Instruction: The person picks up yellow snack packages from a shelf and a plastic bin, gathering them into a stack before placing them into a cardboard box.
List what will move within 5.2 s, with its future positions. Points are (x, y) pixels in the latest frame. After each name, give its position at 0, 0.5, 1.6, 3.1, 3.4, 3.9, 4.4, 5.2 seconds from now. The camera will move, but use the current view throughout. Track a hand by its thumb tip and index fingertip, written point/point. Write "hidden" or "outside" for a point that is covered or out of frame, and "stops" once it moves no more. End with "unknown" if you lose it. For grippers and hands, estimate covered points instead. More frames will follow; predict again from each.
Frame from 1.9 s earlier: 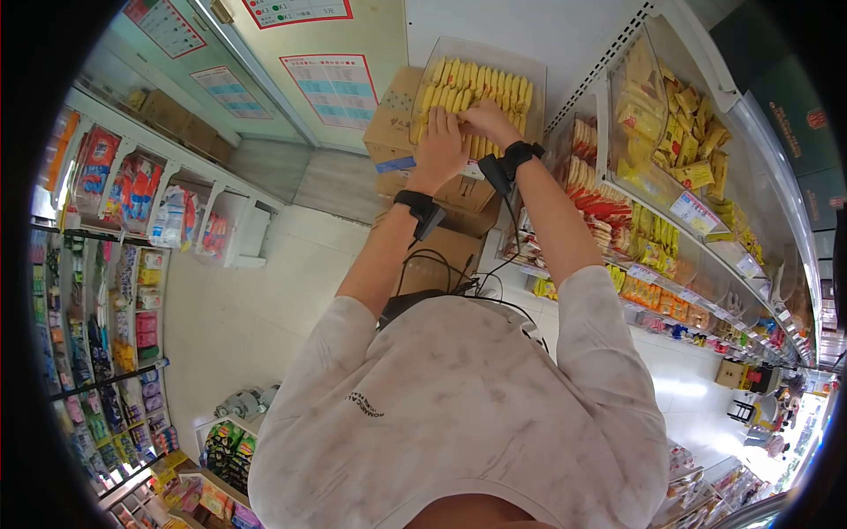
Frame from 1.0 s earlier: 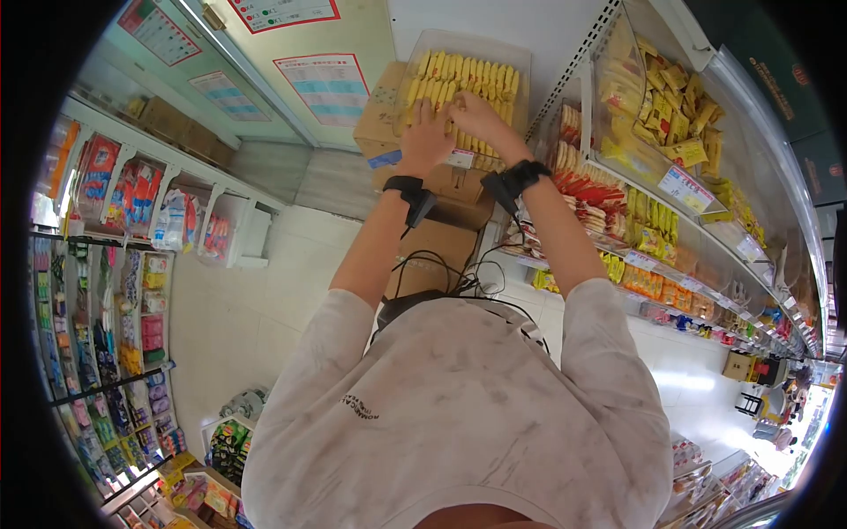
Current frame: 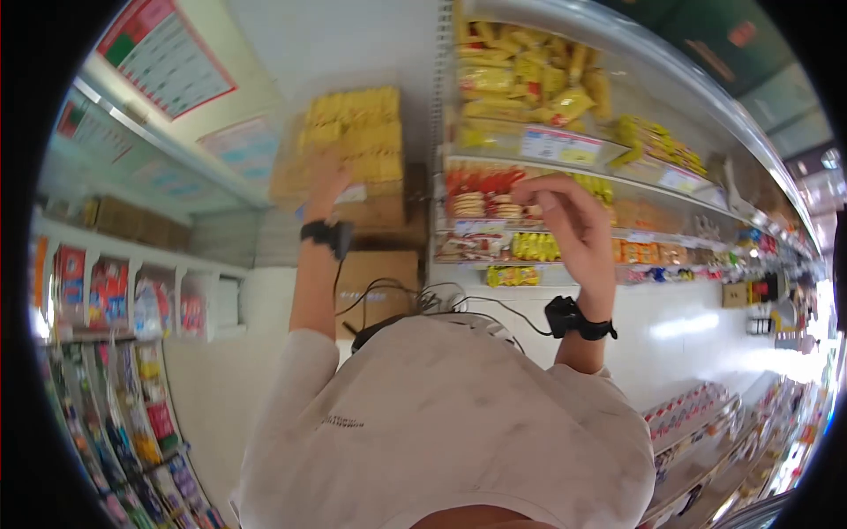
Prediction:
stack of yellow snack packets: hidden (567, 106) (423, 192) (432, 206) (440, 204) (414, 196) (390, 195) (392, 175)
yellow snack packet: hidden hidden (585, 94) (496, 201) (450, 203) hidden hidden hidden
yellow snack packet: hidden hidden (529, 82) (529, 82) (529, 82) (527, 81) (525, 65) (409, 190)
left hand: (345, 167)/(335, 144) (386, 172)/(400, 149) (448, 195)/(440, 162) (392, 163)/(449, 165) (446, 191)/(458, 178) (436, 192)/(433, 170) (357, 170)/(400, 157) (406, 173)/(395, 154)
right hand: (542, 199)/(525, 188) (576, 103)/(576, 82) (575, 82)/(580, 83) (503, 211)/(499, 167) (463, 203)/(459, 176) (519, 85)/(517, 70) (541, 84)/(544, 78) (411, 222)/(422, 175)

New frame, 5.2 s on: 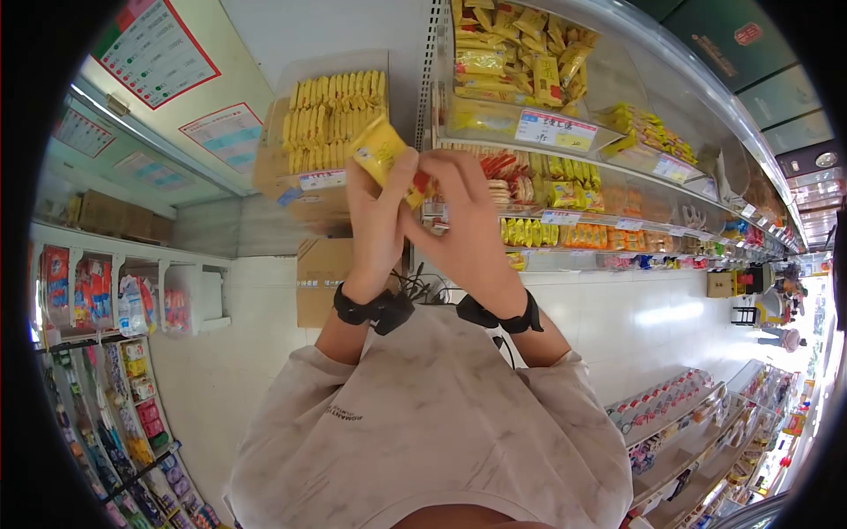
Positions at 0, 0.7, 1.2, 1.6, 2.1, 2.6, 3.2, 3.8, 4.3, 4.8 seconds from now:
stack of yellow snack packets: (384, 156) (370, 165) (383, 159) (385, 157) (384, 171) (387, 170) (429, 180) (421, 176) (403, 171) (388, 178)
yellow snack packet: (547, 81) (533, 81) (488, 90) (404, 170) hidden hidden hidden hidden hidden hidden
yellow snack packet: hidden hidden hidden (581, 73) (588, 60) (569, 80) (450, 184) hidden hidden hidden
left hand: (398, 154)/(386, 135) (394, 160)/(371, 144) (369, 151)/(379, 144) (374, 156)/(378, 139) (384, 162)/(370, 142) (397, 158)/(381, 142) (426, 165)/(427, 143) (405, 161)/(414, 147) (428, 177)/(401, 135) (343, 183)/(371, 149)
right hand: (404, 206)/(416, 157) (529, 82)/(534, 85) (501, 137)/(523, 81) (413, 209)/(423, 157) (569, 57)/(577, 48) (595, 74)/(604, 57) (459, 168)/(464, 137) (439, 166)/(447, 135) (438, 174)/(434, 150) (411, 198)/(410, 155)

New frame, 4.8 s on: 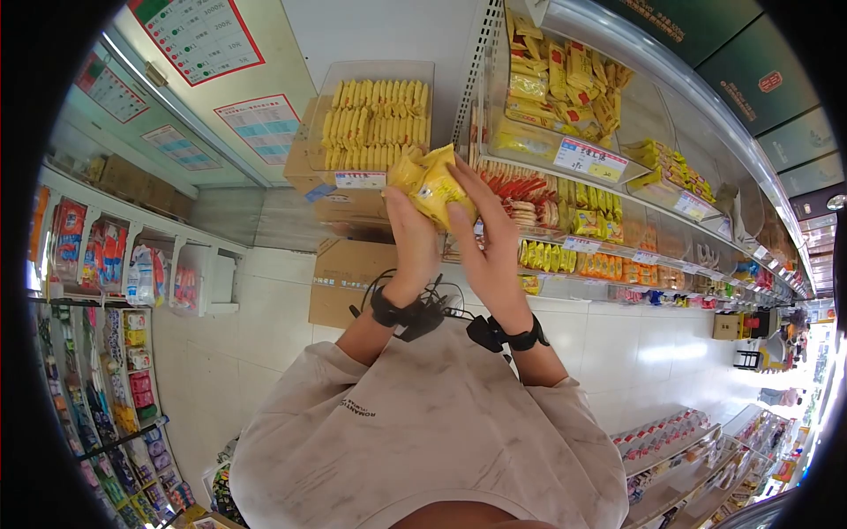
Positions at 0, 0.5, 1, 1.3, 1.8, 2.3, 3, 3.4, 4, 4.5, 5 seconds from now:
stack of yellow snack packets: (434, 185) (430, 181) (402, 181) (392, 178) (400, 176) (379, 171) (364, 130) (358, 127) (371, 128) (374, 137) hidden
left hand: (389, 183)/(418, 156) (428, 179)/(413, 156) (416, 170)/(417, 151) (413, 181)/(408, 146) (429, 187)/(396, 136) (391, 169)/(389, 146) (358, 128)/(357, 130) (362, 115)/(351, 114) (365, 141)/(367, 120) stops
right hand: (456, 206)/(460, 166) (450, 207)/(460, 169) (427, 207)/(431, 163) (419, 216)/(417, 165) (419, 217)/(421, 167) (393, 203)/(412, 141) (350, 157)/(373, 128) (352, 151)/(381, 116) (368, 130)/(397, 126) (374, 141)/(400, 118) (383, 143)/(395, 117)

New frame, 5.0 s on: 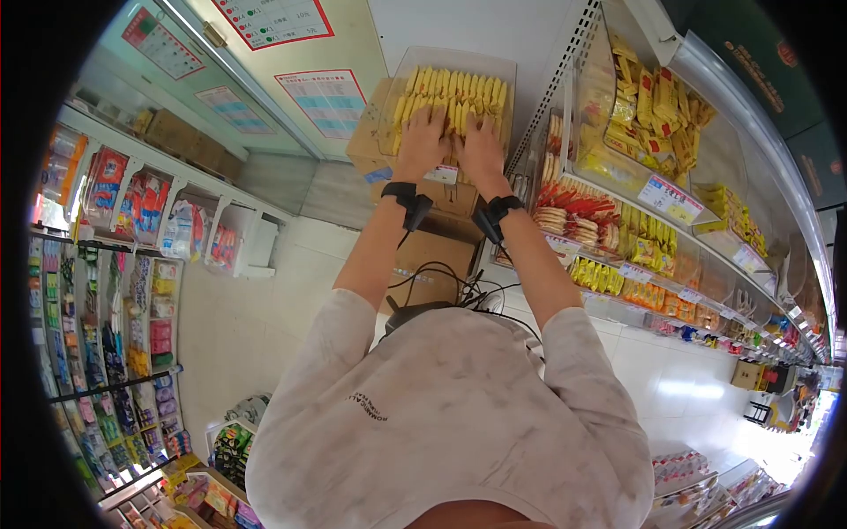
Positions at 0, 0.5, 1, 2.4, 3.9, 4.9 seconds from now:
left hand: (445, 135)/(440, 106) (447, 135)/(447, 114) (450, 136)/(452, 116) (446, 122)/(430, 104) (460, 143)/(465, 121) (474, 134)/(477, 124)
right hand: (458, 137)/(473, 113) (458, 135)/(471, 127) (461, 140)/(475, 126) (465, 141)/(475, 124) (466, 199)/(454, 187) (558, 262)/(544, 257)

